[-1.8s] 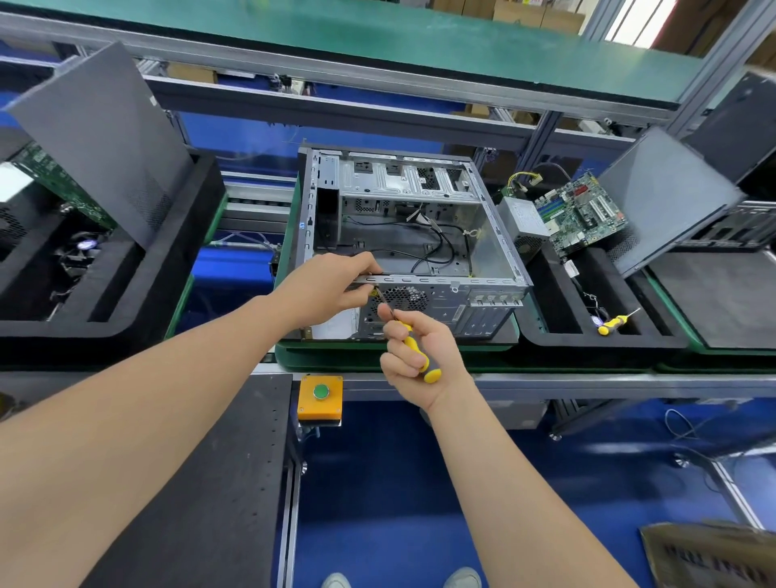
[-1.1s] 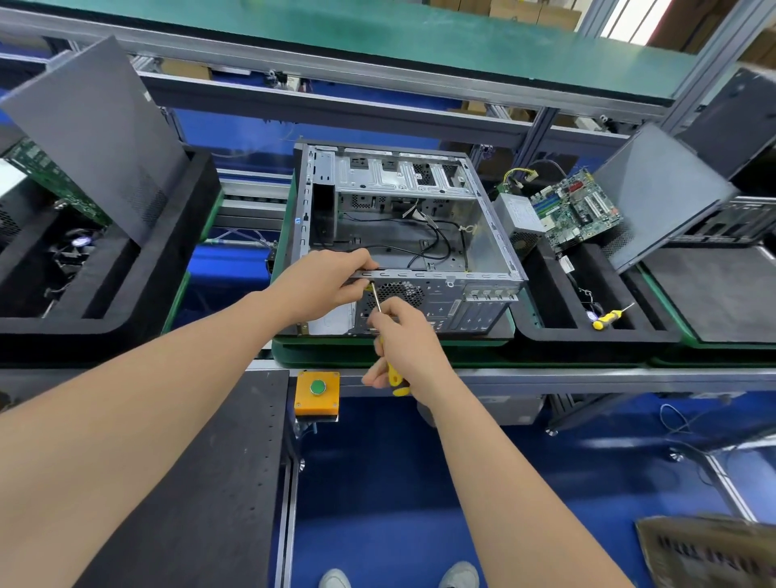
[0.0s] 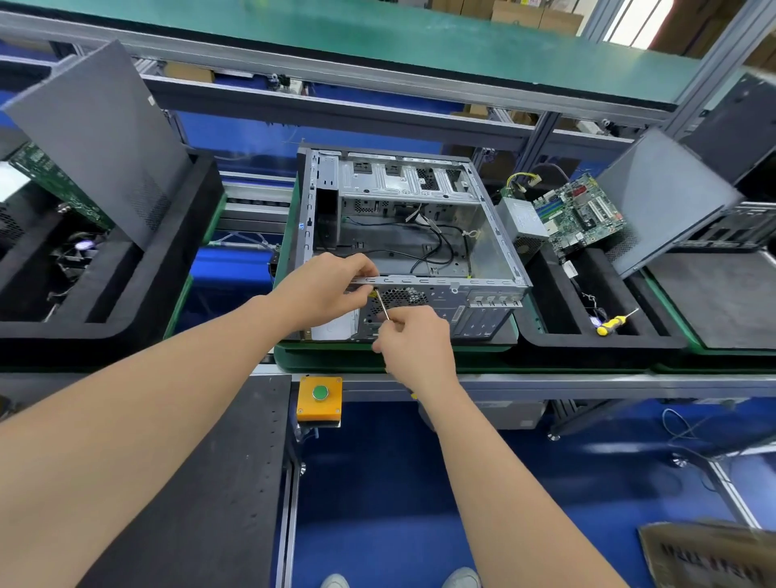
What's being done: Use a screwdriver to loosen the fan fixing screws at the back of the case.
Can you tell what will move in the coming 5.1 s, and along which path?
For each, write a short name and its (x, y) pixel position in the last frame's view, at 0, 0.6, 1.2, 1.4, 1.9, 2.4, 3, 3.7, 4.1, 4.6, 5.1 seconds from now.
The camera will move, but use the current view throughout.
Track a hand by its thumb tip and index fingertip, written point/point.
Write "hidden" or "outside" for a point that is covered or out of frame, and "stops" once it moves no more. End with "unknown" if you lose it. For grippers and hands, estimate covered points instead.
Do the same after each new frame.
yellow and grey screwdriver: (387, 315) (402, 340) (383, 306) (391, 346) (406, 342) (381, 303) (400, 341) (381, 306) (394, 344) (394, 337) (383, 315)
right hand: (394, 323)/(378, 327) (385, 322)/(375, 311) (388, 325)/(390, 323) (387, 321)/(365, 331) (385, 311)/(375, 314) (385, 321)/(387, 318) (385, 316)/(369, 313) (385, 320)/(386, 331) (382, 319)/(373, 324) (378, 317)/(369, 327) (384, 315)/(380, 346)

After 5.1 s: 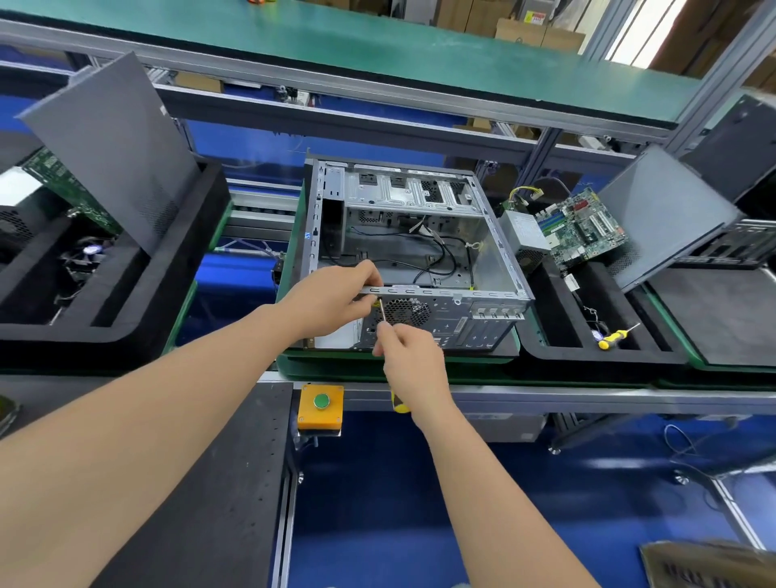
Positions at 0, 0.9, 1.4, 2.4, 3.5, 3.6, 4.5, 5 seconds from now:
yellow and grey screwdriver: (387, 325) (385, 316) (403, 348) (390, 355) (396, 356) (397, 355) (385, 316) (394, 349)
right hand: (387, 325)/(383, 355) (391, 328)/(390, 337) (386, 323)/(372, 315) (377, 325)/(360, 326) (382, 329)/(370, 337) (383, 327)/(374, 334) (390, 330)/(393, 342) (383, 327)/(370, 330)

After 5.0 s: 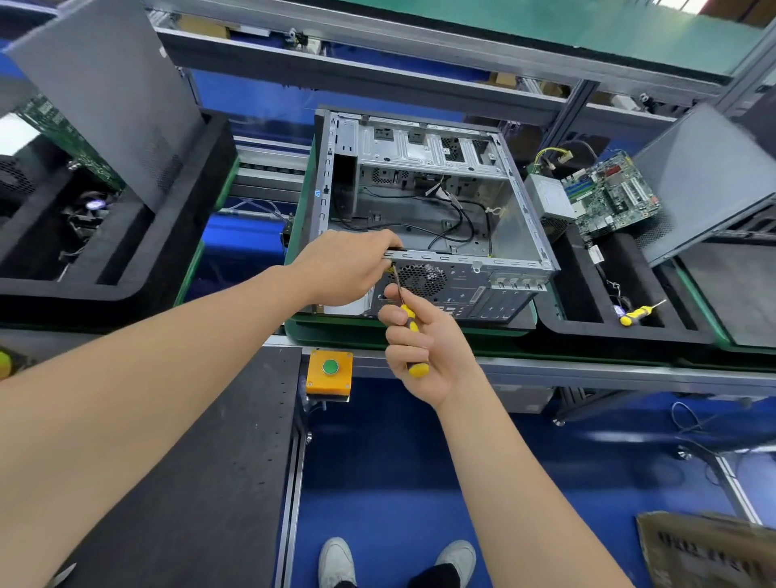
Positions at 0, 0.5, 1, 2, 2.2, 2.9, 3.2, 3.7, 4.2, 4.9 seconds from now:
yellow and grey screwdriver: (409, 318) (399, 283) (405, 326) (400, 284) (411, 326) (418, 323) (418, 325) (402, 335) (406, 337) (401, 328)
left hand: (386, 254)/(393, 241) (387, 255)/(396, 244) (388, 257)/(397, 242) (387, 255)/(396, 242) (388, 256)/(400, 241) (367, 273)/(372, 280) (397, 267)/(404, 276) (396, 269)/(408, 270) (400, 266)/(410, 270) (395, 270)/(412, 271)
right hand: (397, 294)/(384, 296) (405, 303)/(406, 314) (397, 304)/(380, 312) (406, 296)/(408, 315) (410, 301)/(384, 315) (404, 300)/(399, 304) (405, 298)/(396, 304) (394, 309)/(381, 316) (404, 307)/(392, 324) (392, 301)/(385, 308)

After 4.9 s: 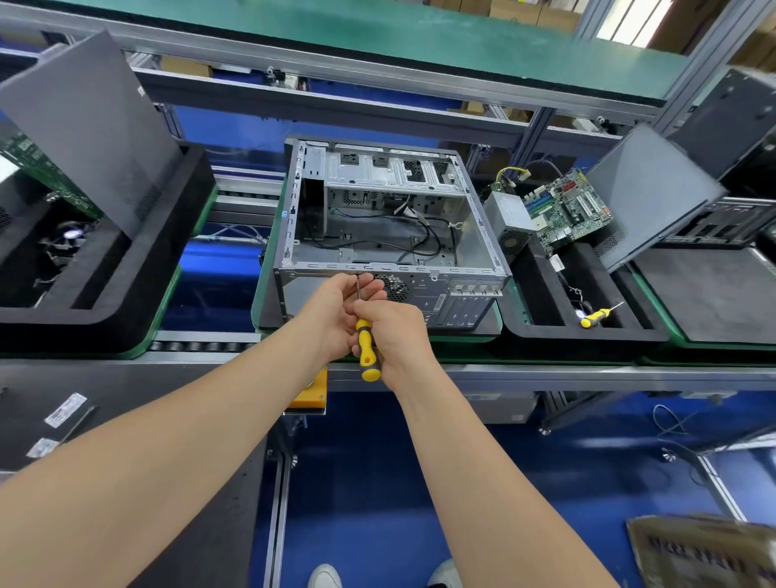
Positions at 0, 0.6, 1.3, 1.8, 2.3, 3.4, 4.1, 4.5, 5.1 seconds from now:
yellow and grey screwdriver: (365, 335) (370, 333) (367, 334) (370, 338) (376, 339) (571, 328) (587, 312) (574, 281) (462, 259)
left hand: (357, 281)/(373, 281) (365, 280)/(376, 285) (355, 282)/(369, 283) (361, 280)/(372, 285) (359, 280)/(369, 283) (553, 304)/(556, 305) (548, 301)/(547, 301) (570, 242)/(577, 242) (416, 237)/(431, 234)
right hand: (355, 310)/(349, 317) (355, 309)/(349, 313) (353, 305)/(345, 311) (355, 310)/(350, 313) (363, 316)/(356, 322) (557, 305)/(550, 312) (573, 299)/(569, 299) (572, 263)/(575, 262) (464, 224)/(449, 219)

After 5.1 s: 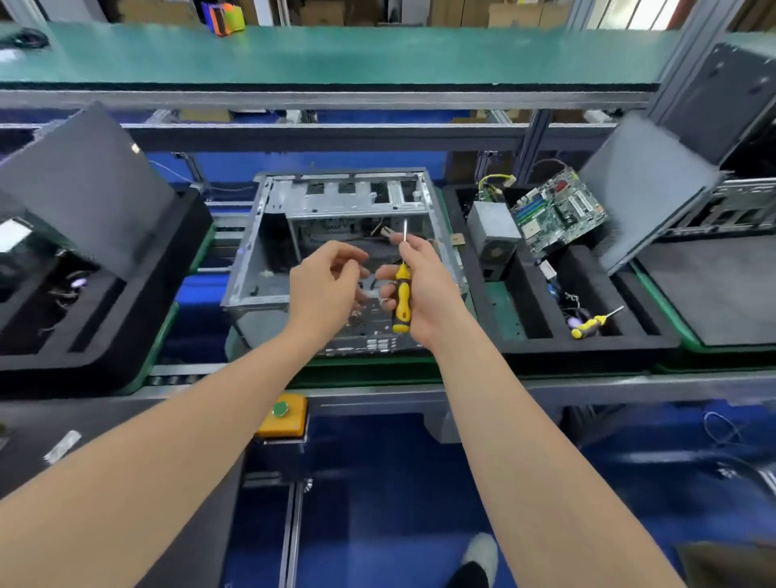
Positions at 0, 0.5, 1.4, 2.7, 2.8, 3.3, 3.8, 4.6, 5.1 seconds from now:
yellow and grey screwdriver: (404, 281) (335, 375) (371, 395) (366, 393) (368, 388) (367, 358) (370, 389) (368, 357) (369, 383)
left hand: (348, 264)/(363, 260) (297, 354)/(285, 333) (384, 320)/(374, 291) (366, 323)/(366, 323) (364, 324)/(364, 320) (361, 324)/(357, 316) (363, 325)/(366, 328) (365, 323)/(363, 328) (362, 323)/(354, 324)
right hand: (401, 246)/(387, 242) (324, 343)/(314, 341) (371, 376)/(352, 371) (360, 375)/(343, 371) (360, 369)/(347, 367) (372, 366)/(358, 376) (366, 376)/(349, 380) (373, 374)/(371, 383) (365, 367)/(353, 378)

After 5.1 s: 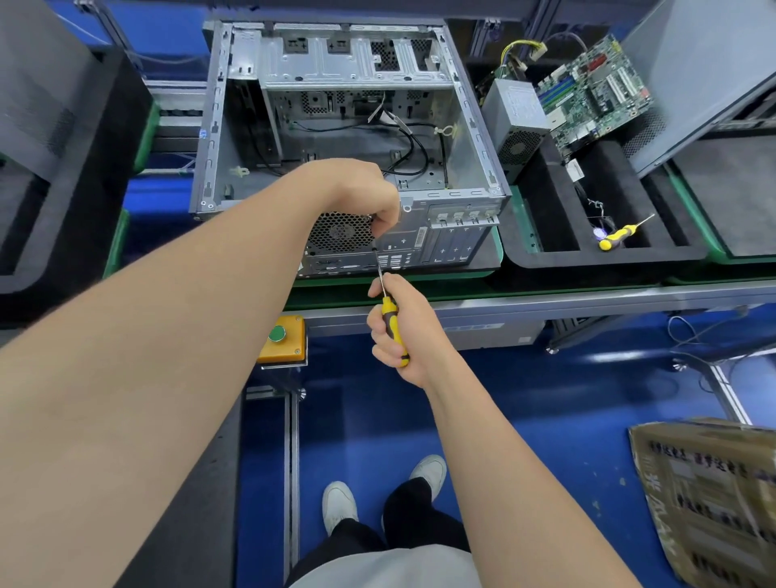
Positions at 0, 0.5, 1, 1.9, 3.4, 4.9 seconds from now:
yellow and grey screwdriver: (388, 306) (385, 312) (380, 287) (391, 304) (385, 273) (397, 310)
right hand: (381, 287)/(368, 299) (380, 297)/(361, 302) (384, 289)/(369, 307) (381, 293)/(369, 291) (393, 290)/(396, 303) (399, 294)/(374, 315)

